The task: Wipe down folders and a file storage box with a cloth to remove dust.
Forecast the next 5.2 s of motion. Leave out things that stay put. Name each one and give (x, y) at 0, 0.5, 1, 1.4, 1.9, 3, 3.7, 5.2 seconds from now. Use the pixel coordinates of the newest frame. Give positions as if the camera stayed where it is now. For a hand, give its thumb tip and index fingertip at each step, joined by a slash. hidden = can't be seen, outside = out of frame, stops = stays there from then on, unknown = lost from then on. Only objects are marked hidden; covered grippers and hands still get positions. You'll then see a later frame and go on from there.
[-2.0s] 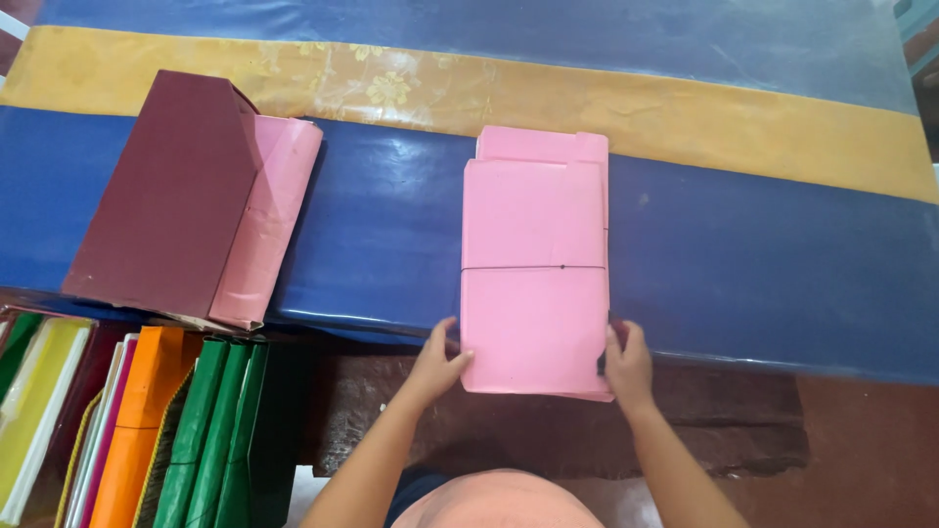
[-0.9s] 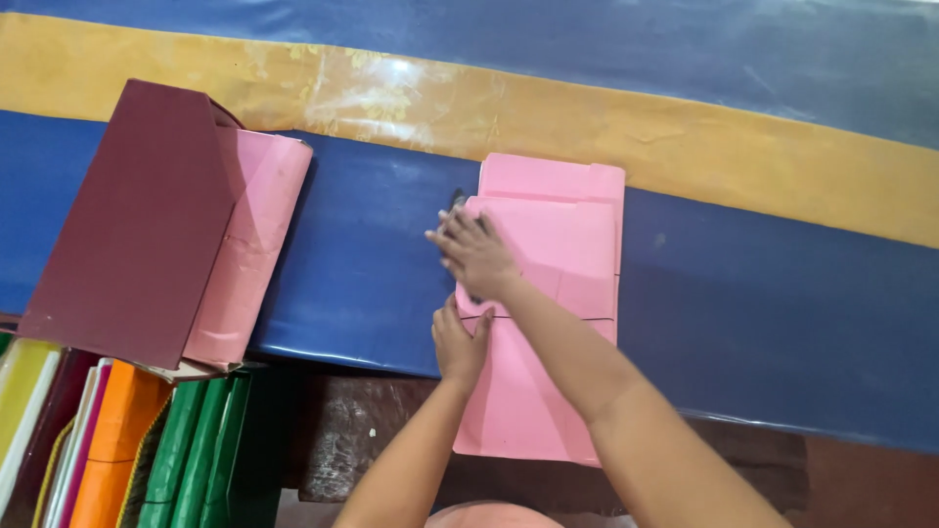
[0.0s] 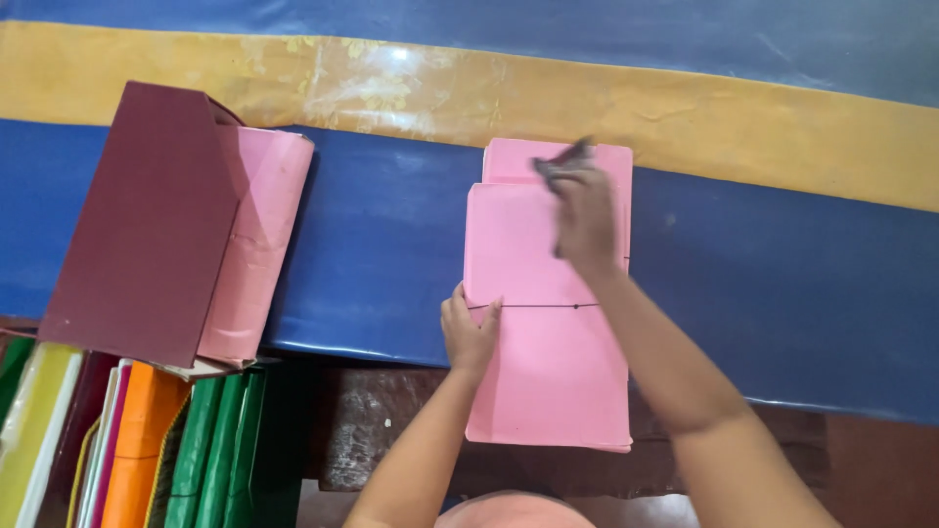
dark plaid cloth: (563, 169) (582, 192) (469, 247) (489, 312) (531, 293) (594, 389) (609, 275) (526, 176)
left hand: (504, 304)/(465, 286) (501, 303)/(462, 287) (482, 318)/(468, 296) (452, 366)/(440, 337) (419, 388)/(418, 360) (499, 365)/(484, 358) (509, 368)/(480, 348) (514, 381)/(489, 356)
right hand: (558, 197)/(551, 184) (571, 223)/(578, 185) (426, 279)/(423, 252) (457, 347)/(472, 300) (491, 307)/(526, 282) (623, 403)/(609, 375) (584, 306)/(611, 272) (516, 163)/(531, 175)

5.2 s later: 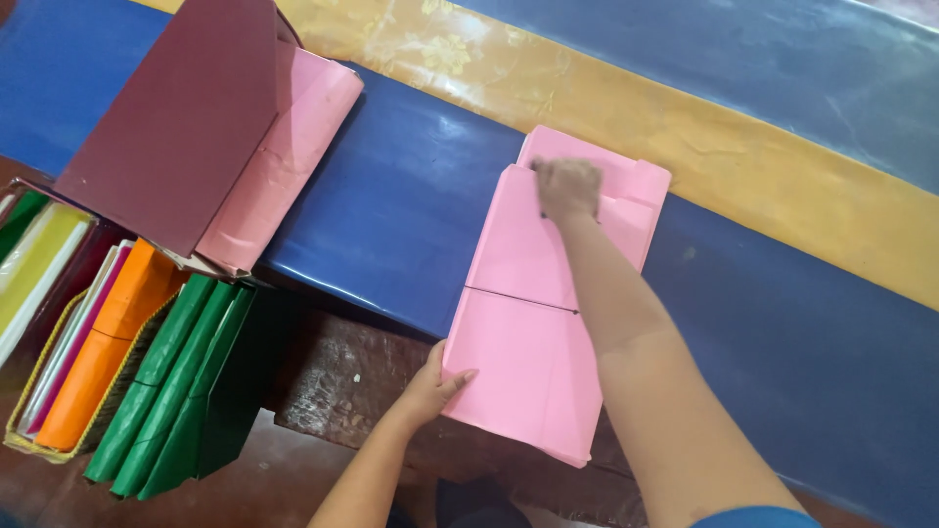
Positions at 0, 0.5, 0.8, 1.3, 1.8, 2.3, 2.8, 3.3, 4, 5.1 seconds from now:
pink folder with black elastic cord: (531, 305) (541, 313) (552, 319) (552, 319) (552, 319) (552, 319) (557, 309) (561, 306) (558, 309) (526, 333)
dark plaid cloth: (546, 179) (492, 180) (484, 267) (453, 361) (452, 379) (579, 434) (498, 424) (535, 441) (560, 472) (627, 348)
left hand: (474, 372)/(458, 342) (472, 374)/(457, 346) (398, 350)/(432, 355) (407, 362)/(419, 364) (377, 369)/(379, 369) (421, 369)/(426, 362) (468, 370)/(467, 361) (471, 386)/(469, 365) (494, 348)/(479, 340) (438, 391)/(441, 357)
right hand: (539, 163)/(552, 179) (450, 210)/(475, 194) (427, 283)/(458, 272) (416, 406)/(427, 391) (427, 400)/(433, 369) (577, 458)/(586, 454) (516, 437)/(511, 424) (546, 429)/(551, 435) (592, 466)/(594, 473) (688, 335)/(626, 322)

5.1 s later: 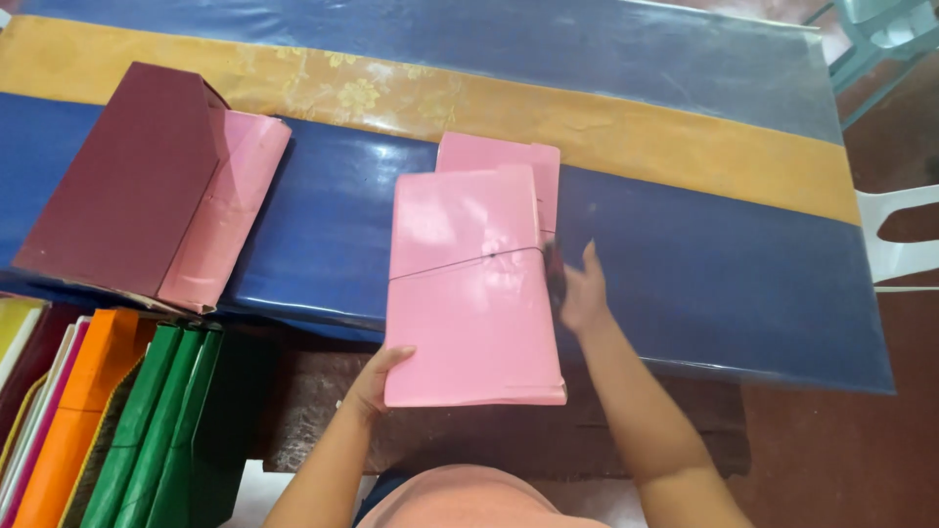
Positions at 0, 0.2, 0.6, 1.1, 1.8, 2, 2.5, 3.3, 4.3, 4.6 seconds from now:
pink folder with black elastic cord: (469, 282) (446, 262) (449, 269) (471, 271) (489, 270) (498, 269) (504, 253) (480, 232) (449, 283) (444, 288)
dark plaid cloth: (555, 273) (537, 234) (553, 246) hidden hidden hidden (598, 283) (576, 285) (503, 442) (585, 342)
left hand: (407, 353)/(404, 329) (379, 347)/(381, 315) (375, 355)/(381, 317) (380, 329)/(397, 289) (388, 333)/(403, 291) (399, 333)/(408, 289) (416, 336)/(417, 293) (399, 309)/(406, 268) (385, 339)/(394, 302) (385, 346)/(394, 316)
right hand: (595, 246)/(548, 252) (575, 207)/(523, 204) (595, 196)/(552, 209) (631, 178)/(577, 179) (658, 188)/(601, 179) (660, 191)/(603, 180) (620, 222)/(584, 212) (625, 259)/(567, 245) (540, 405)/(515, 390) (613, 336)/(607, 327)

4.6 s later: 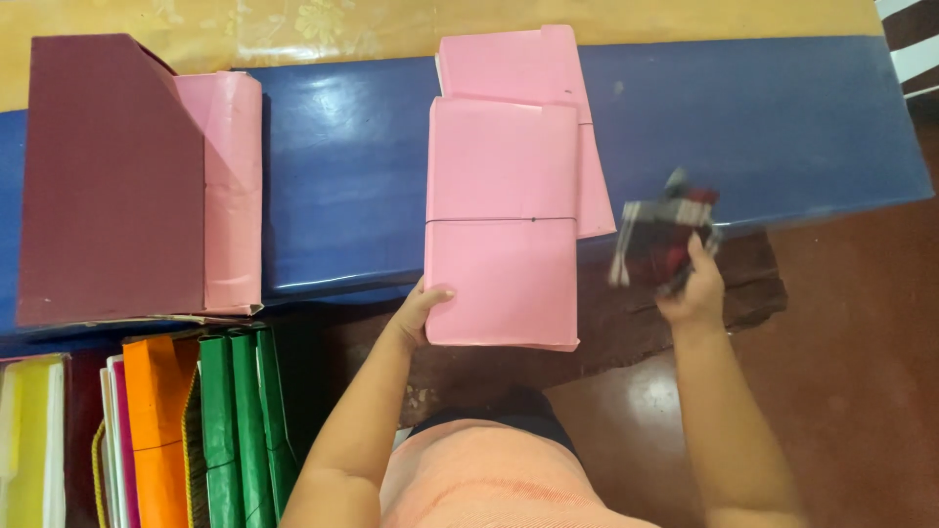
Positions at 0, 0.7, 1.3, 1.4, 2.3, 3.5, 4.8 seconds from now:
pink folder with black elastic cord: (502, 223) (491, 225) (493, 225) (494, 226) (509, 230) (497, 217) (531, 171)
dark plaid cloth: (663, 238) (519, 118) (399, 209) (404, 218) (435, 316) (537, 179) (560, 118)
left hand: (448, 299)/(443, 268) (444, 294)/(429, 281) (392, 281)/(414, 269) (390, 282)/(416, 270) (389, 309)/(433, 314) (445, 298)/(435, 303) (507, 259)/(475, 240)
right hand: (697, 223)/(681, 216) (506, 150)/(511, 112) (398, 246)/(391, 224) (405, 236)/(399, 230) (423, 349)/(404, 322) (559, 200)/(575, 168) (574, 136)/(565, 122)

